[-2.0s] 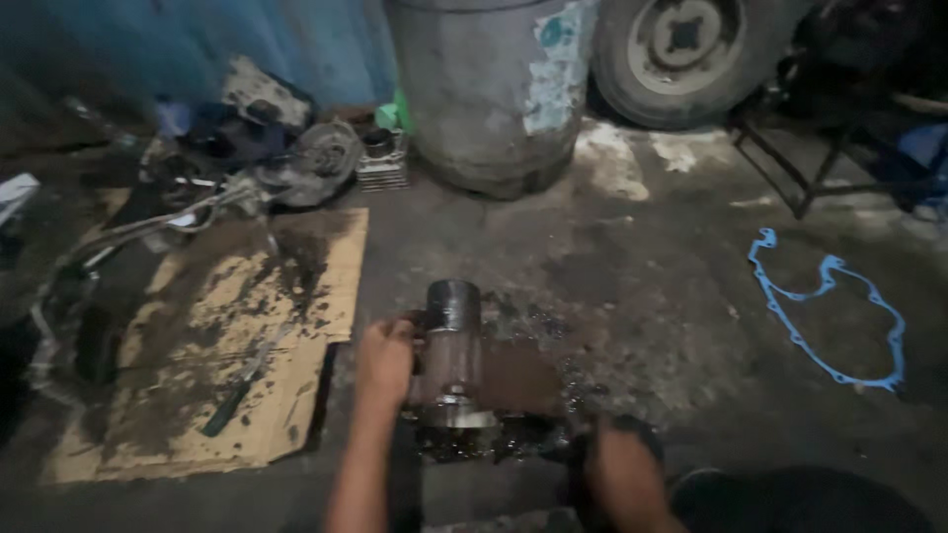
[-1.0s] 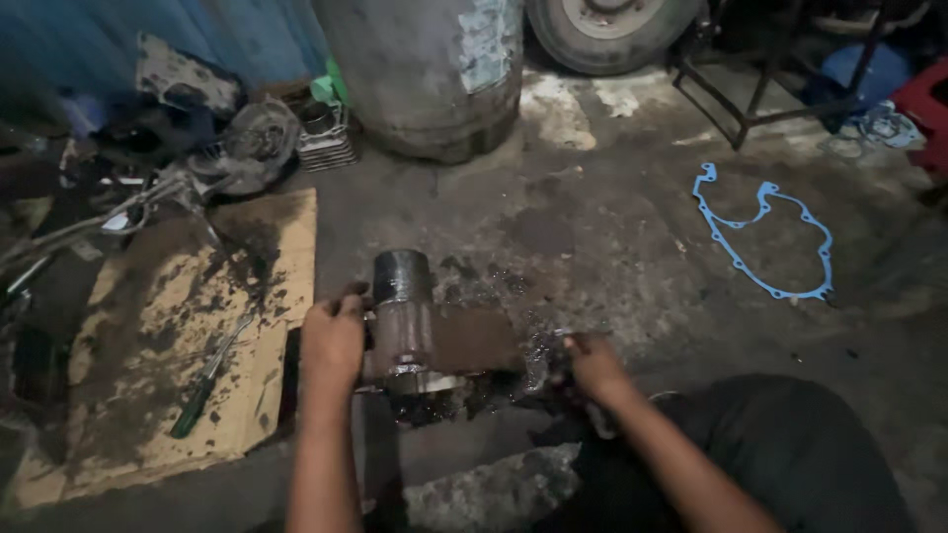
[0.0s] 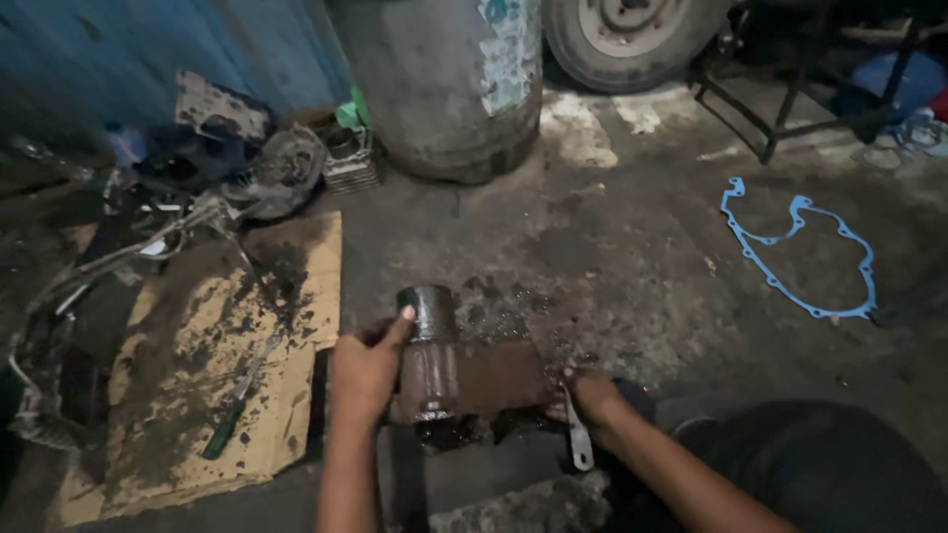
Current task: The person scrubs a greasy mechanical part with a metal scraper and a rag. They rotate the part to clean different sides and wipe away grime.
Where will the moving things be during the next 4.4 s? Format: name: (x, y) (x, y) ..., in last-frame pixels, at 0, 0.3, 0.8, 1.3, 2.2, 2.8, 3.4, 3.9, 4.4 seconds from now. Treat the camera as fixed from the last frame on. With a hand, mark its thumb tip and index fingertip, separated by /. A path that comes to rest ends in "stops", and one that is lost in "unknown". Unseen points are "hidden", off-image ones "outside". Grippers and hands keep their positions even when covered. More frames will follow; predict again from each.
greasy engine crankcase half: (467, 375) (481, 378) (505, 379) (505, 372) (480, 340) (472, 335) (474, 338) (471, 338) (471, 329)
flat metal scraper: (576, 426) (586, 405) (644, 316) (625, 323) (588, 352) (569, 378) (569, 371) (662, 387) (646, 340)
left hand: (411, 312)/(397, 321) (422, 319)/(408, 317) (409, 316)/(428, 340) (408, 318)/(382, 325) (457, 318)/(444, 319) (449, 312)/(435, 310) (452, 312)/(440, 312) (446, 311)/(432, 312) (440, 306)/(431, 305)
right hand: (565, 368)/(552, 376) (576, 351)/(566, 355) (641, 314)/(636, 315) (624, 321)/(618, 314) (601, 309)/(576, 296) (578, 339)/(559, 345) (576, 335)/(563, 333) (697, 331)/(680, 325) (634, 288)/(622, 296)

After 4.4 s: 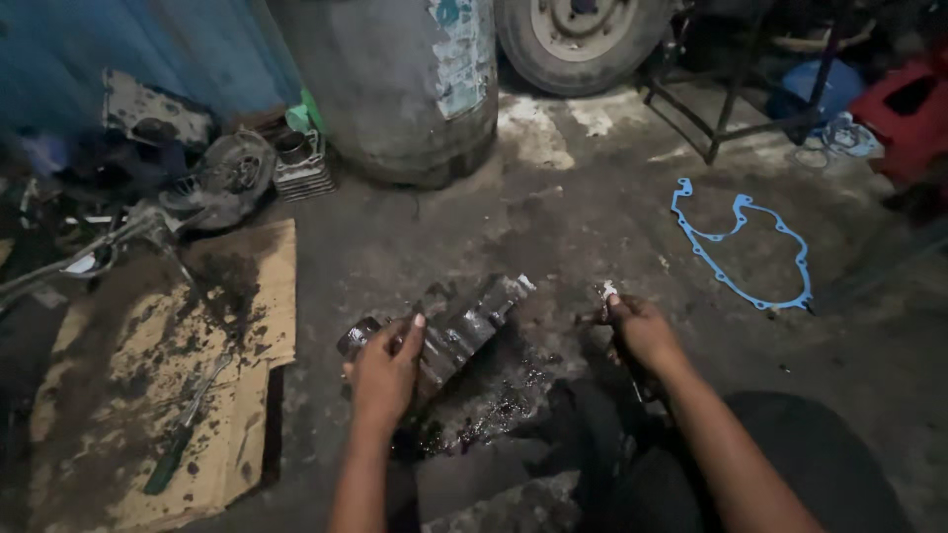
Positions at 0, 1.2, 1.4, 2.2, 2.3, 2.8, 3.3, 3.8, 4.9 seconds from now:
greasy engine crankcase half: (450, 345) (448, 355) (445, 350) (448, 355) (447, 354) (452, 360) (453, 357) (450, 366) (456, 370)
flat metal scraper: (624, 348) (587, 375) (580, 363) (603, 347) (625, 340) (557, 345) (503, 371) (521, 350) (516, 359)
left hand: (418, 323)/(408, 322) (423, 326)/(411, 329) (422, 323)/(412, 325) (427, 326)/(410, 328) (425, 326)/(411, 328) (429, 332)/(411, 332) (441, 333)/(415, 330) (442, 333)/(416, 331) (449, 338)/(427, 331)
right hand: (610, 296)/(599, 305) (577, 364)/(560, 345) (569, 359)/(551, 321) (609, 328)/(617, 342) (638, 335)/(634, 334) (543, 356)/(577, 321) (516, 390)/(517, 365) (527, 383)/(523, 361) (545, 372)/(530, 330)

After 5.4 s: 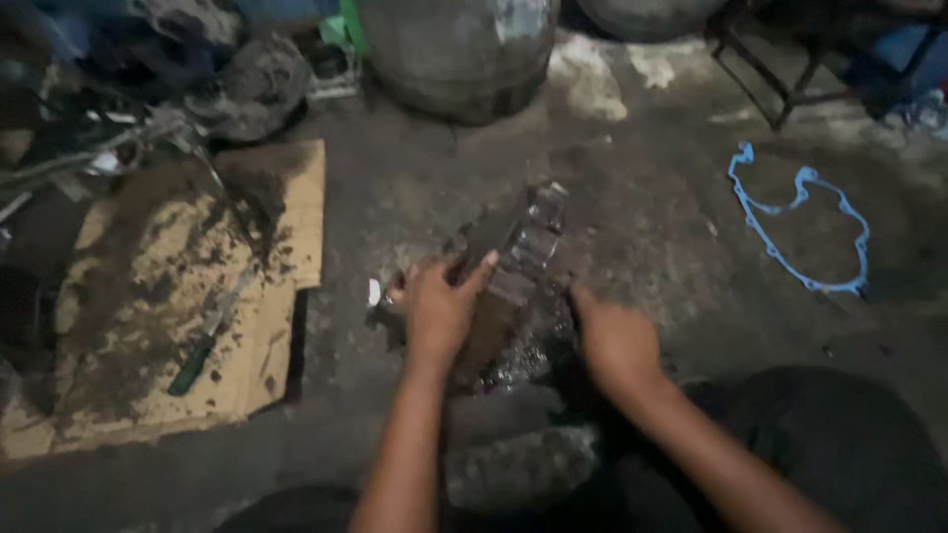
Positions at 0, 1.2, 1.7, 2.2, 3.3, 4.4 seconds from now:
flat metal scraper: (570, 301) (592, 260) (578, 269) (578, 268) (573, 274) (585, 269)
left hand: (495, 262)/(462, 256) (499, 268)/(468, 259) (503, 274)/(468, 263) (504, 271)/(467, 261) (499, 265)/(469, 260) (506, 281)/(475, 264)
right hand: (584, 324)/(573, 284) (591, 266)/(595, 257) (579, 275)/(585, 271) (577, 273)/(585, 273) (575, 281)/(582, 266) (603, 295)/(593, 267)

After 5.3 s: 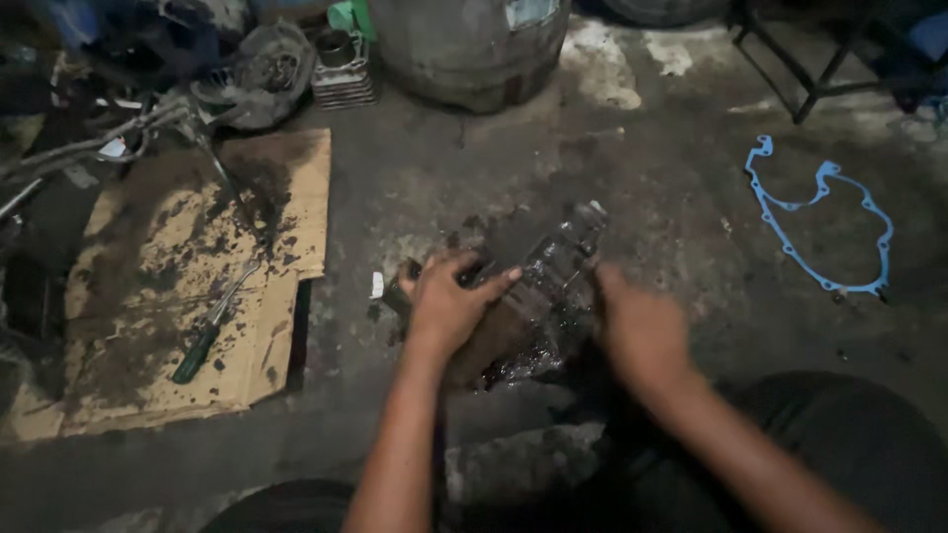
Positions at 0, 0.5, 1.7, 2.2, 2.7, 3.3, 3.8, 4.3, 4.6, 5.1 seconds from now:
flat metal scraper: (594, 281) (594, 275) (576, 303) (569, 301) (567, 303) (561, 318) (571, 306) (548, 311) (547, 308) (553, 321)
right hand: (603, 315)/(598, 296) (601, 313)/(602, 297) (572, 302)/(567, 306) (579, 303)/(586, 318) (569, 311)/(567, 314) (559, 346)/(564, 332) (575, 330)/(580, 314) (545, 334)/(551, 315) (548, 328)/(549, 315) (557, 341)/(561, 321)

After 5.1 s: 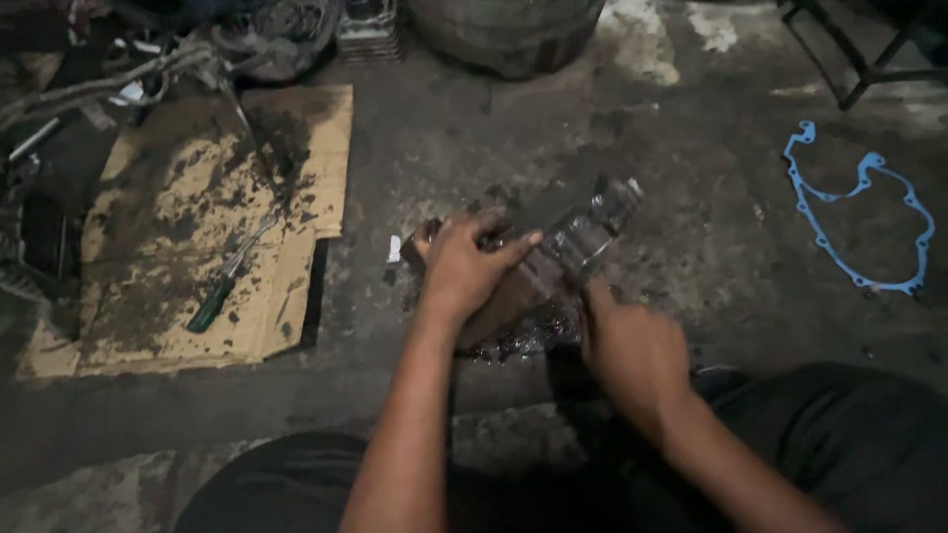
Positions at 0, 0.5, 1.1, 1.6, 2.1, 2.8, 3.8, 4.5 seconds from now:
greasy engine crankcase half: (530, 266) (531, 271) (535, 270) (531, 263) (531, 268) (539, 241) (553, 251) (563, 247)
flat metal scraper: (582, 293) (589, 293) (576, 298) (576, 276) (565, 298) (625, 302) (632, 341) hidden
left hand: (538, 243)/(506, 220) (534, 250)/(506, 230) (530, 245)/(495, 229) (535, 237)/(501, 223) (522, 234)/(503, 228) (517, 213)/(499, 218) (525, 226)/(500, 226) (510, 225)/(495, 232)
right hand: (585, 313)/(591, 294) (590, 317)/(597, 303) (580, 332)/(585, 315) (573, 283)/(587, 276) (563, 297)/(582, 296) (617, 294)/(604, 289) (629, 320)/(617, 310) (756, 255)/(769, 255)

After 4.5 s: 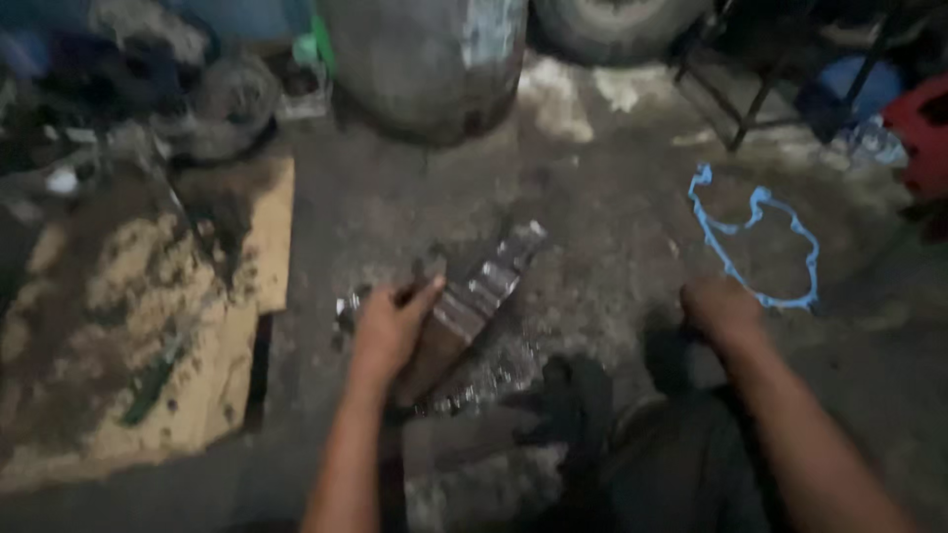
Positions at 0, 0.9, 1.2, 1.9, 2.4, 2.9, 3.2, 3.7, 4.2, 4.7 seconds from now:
greasy engine crankcase half: (458, 314) (465, 327) (449, 326) (397, 285) (409, 299) stops
flat metal scraper: hidden hidden hidden (627, 322) (657, 301) (718, 367) hidden hidden hidden hidden
black rag: (572, 403) (572, 403) (572, 403) (572, 403) (572, 403) (572, 403) (572, 403) (581, 399) (532, 369) (571, 363)
left hand: (438, 286)/(428, 293) (440, 291)/(428, 292) (433, 286)/(419, 285) (294, 273)/(310, 281) (306, 284)/(286, 288) (361, 254)/(288, 223) (506, 360)/(508, 324) (559, 355)/(547, 336) (479, 249)/(460, 244) (706, 393)/(699, 347)
right hand: (672, 289)/(685, 287) (603, 290)/(604, 295) (586, 312)/(584, 317) (656, 224)/(589, 239) (654, 249)/(624, 263) (566, 361)/(568, 319) (563, 320)/(571, 302) (588, 267)/(577, 258) (607, 288)/(568, 277) (557, 319)/(541, 298)

